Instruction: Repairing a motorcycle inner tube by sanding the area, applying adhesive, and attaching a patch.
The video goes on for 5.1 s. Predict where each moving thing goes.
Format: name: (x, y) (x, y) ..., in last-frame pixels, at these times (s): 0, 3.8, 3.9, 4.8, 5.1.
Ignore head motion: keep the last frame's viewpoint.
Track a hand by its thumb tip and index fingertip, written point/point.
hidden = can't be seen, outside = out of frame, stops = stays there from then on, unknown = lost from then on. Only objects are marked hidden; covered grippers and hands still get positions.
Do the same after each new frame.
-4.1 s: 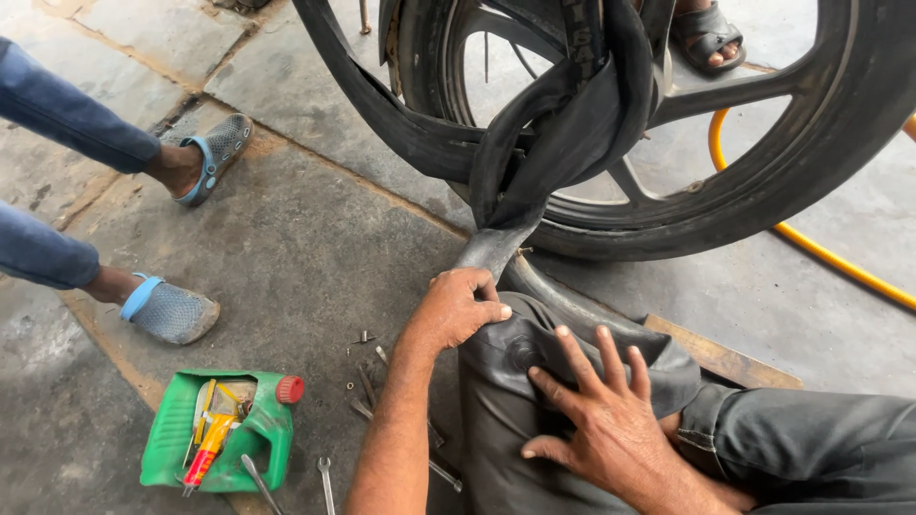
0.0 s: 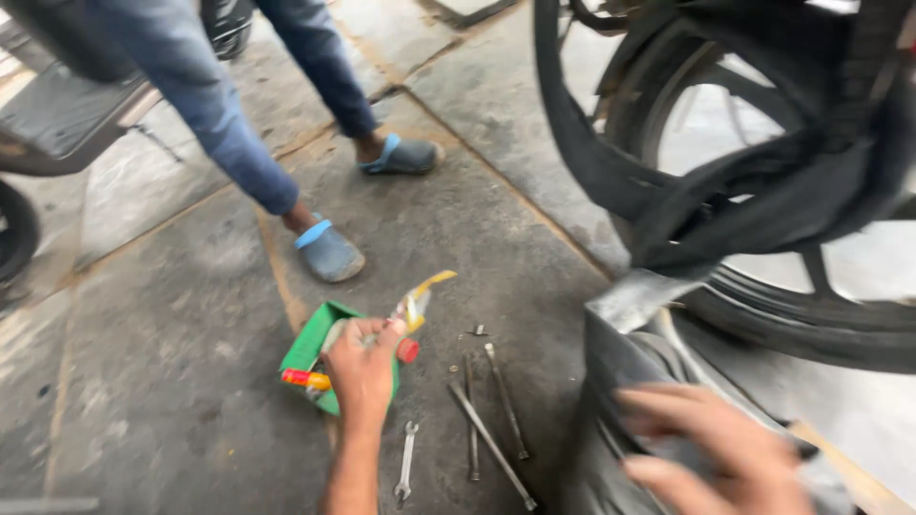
black rubber inner tube: (618, 358) (623, 335) stops
yellow OMNI patch packet: (415, 303) (557, 360) (553, 365) (584, 352) (596, 358)
right hand: (652, 472)/(648, 398) (576, 401)/(546, 385) (581, 414)/(558, 390) (602, 428)/(555, 373) (612, 428)/(558, 373)

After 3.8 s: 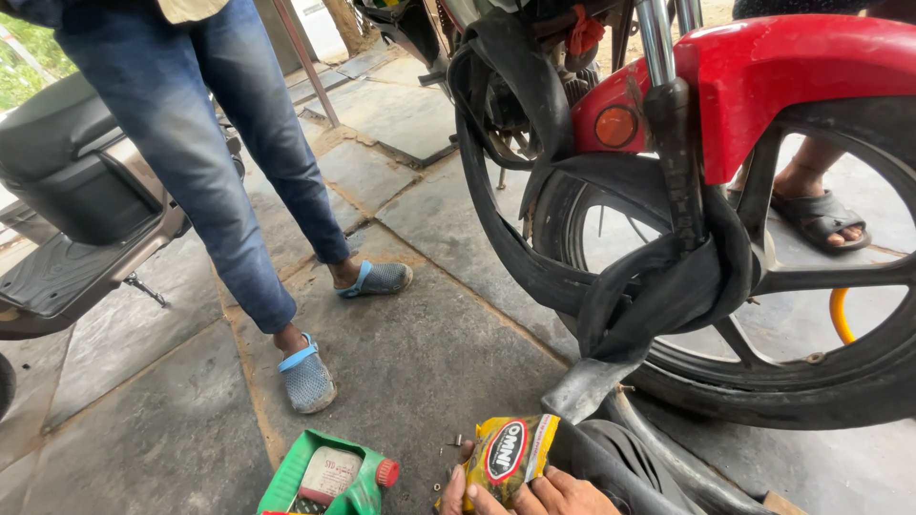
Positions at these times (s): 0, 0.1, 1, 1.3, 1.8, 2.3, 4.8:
yellow OMNI patch packet: (507, 452) (505, 459) (517, 441) (524, 445) (530, 449) (534, 470) (371, 458)
right hand: (523, 491)/(492, 478) (527, 503)/(500, 481) (538, 512)/(485, 463) (549, 511)/(489, 463) outside/(509, 486) outside/(507, 486) unknown

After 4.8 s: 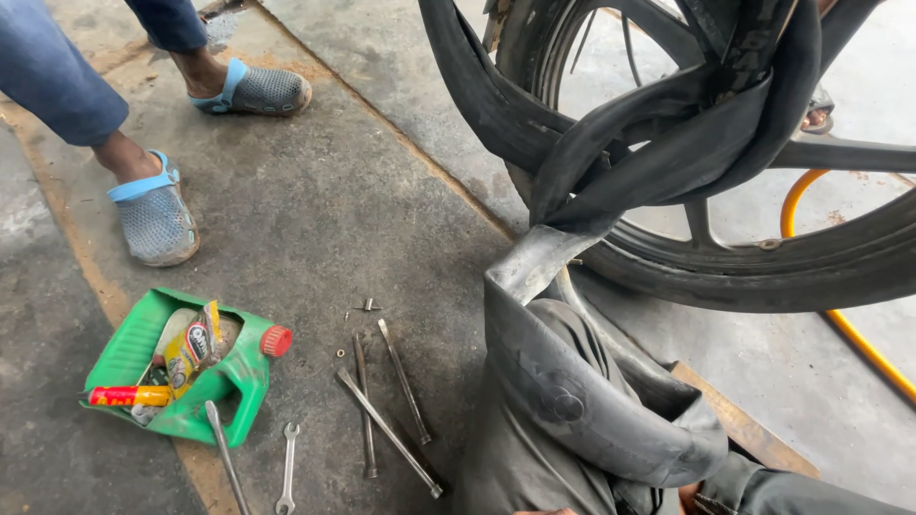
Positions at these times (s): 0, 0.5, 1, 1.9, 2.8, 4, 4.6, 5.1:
round black tube patch: hidden outside (656, 466) (729, 443) (719, 452) (711, 449) (686, 428) (667, 411)
blue patch backing piece: hidden hidden hidden hidden hidden (633, 425) (740, 415) (815, 407)
blue patch backing piece: hidden hidden hidden hidden hidden (704, 444) (683, 427) (667, 413)

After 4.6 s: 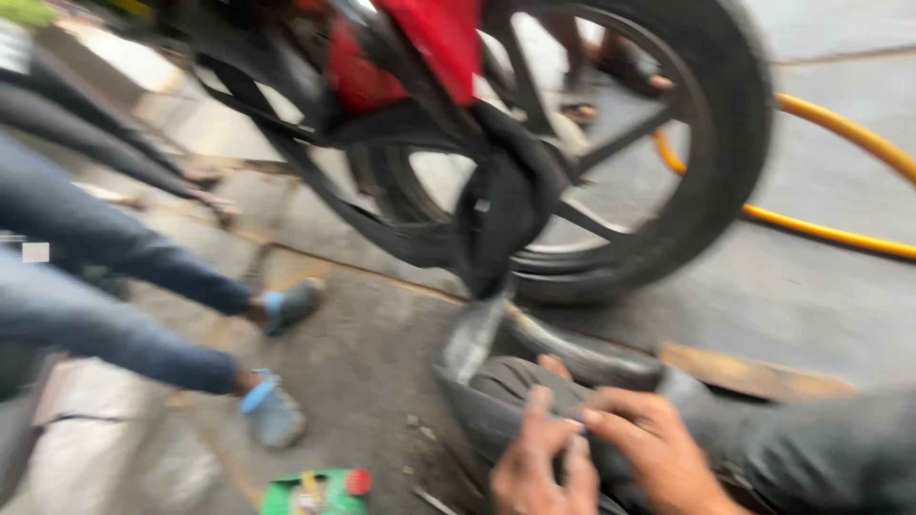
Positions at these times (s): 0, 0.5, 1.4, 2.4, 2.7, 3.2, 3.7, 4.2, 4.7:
black rubber inner tube: (479, 408) (479, 408) (479, 408) (479, 408) (479, 408) (476, 428) (489, 424) (479, 431) (489, 426)
round black tube patch: (531, 424) (518, 417) (585, 451) (584, 459) (606, 434) (659, 425) (650, 420) (502, 389) (491, 406)
blue patch backing piece: (647, 373) (722, 328) (707, 374) (707, 374) hidden hidden hidden hidden hidden
blue patch backing piece: (528, 424) (518, 419) (581, 449) (528, 468) hidden hidden hidden hidden hidden
left hand: (572, 441)/(537, 396) (513, 430)/(440, 382) (569, 442)/(510, 367) (515, 462)/(469, 399) (450, 513)/(437, 504) (525, 440)/(510, 428) (547, 456)/(514, 384) (534, 468)/(514, 396) (529, 462)/(517, 400)
right hand: (594, 419)/(584, 430) (768, 325)/(764, 274) (603, 439)/(586, 401) (588, 443)/(585, 398) (612, 433)/(604, 382) (677, 418)/(664, 363) (669, 404)/(660, 333) (512, 374)/(489, 315) (486, 385)/(450, 337)

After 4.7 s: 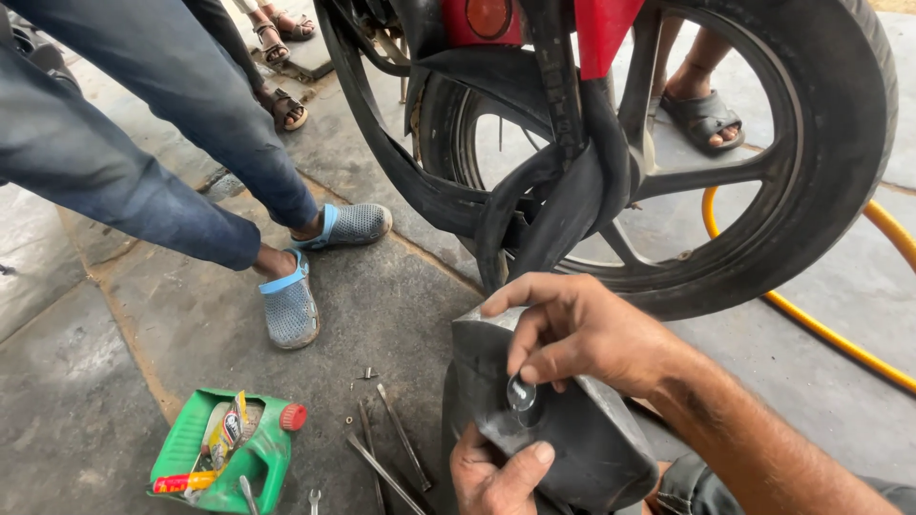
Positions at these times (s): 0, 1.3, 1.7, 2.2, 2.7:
black rubber inner tube: (522, 412) (535, 431) (534, 434) (529, 435) (522, 439)
right hand: (526, 369)/(495, 308) (527, 393)/(471, 337) (525, 394)/(470, 338) (524, 395)/(468, 338) (523, 395)/(463, 331)

